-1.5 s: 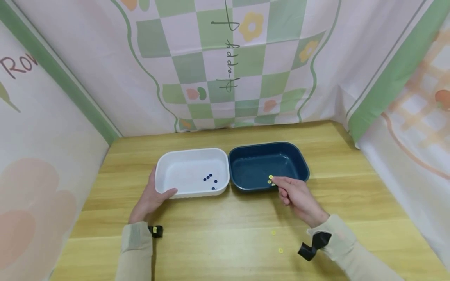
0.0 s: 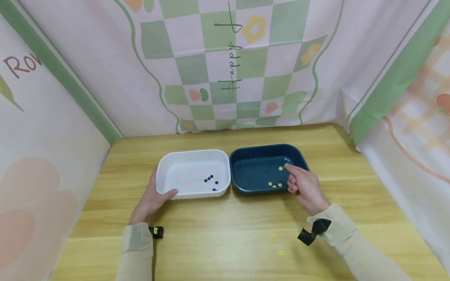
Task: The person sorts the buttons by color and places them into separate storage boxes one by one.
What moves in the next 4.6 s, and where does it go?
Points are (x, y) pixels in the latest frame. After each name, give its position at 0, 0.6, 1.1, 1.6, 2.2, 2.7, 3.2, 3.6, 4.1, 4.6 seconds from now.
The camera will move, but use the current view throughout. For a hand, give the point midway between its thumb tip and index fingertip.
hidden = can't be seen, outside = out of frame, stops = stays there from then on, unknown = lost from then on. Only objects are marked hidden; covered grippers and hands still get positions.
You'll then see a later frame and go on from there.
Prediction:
small yellow button: (281, 168) (274, 175) stops
small yellow button: (274, 235) (274, 235) hidden hidden hidden hidden (277, 180) (280, 170) (283, 162) (283, 157)
right hand: (294, 166) (275, 215) (275, 231) (271, 244) (285, 238) (282, 234) (285, 186) (289, 174) (292, 164) (291, 159)

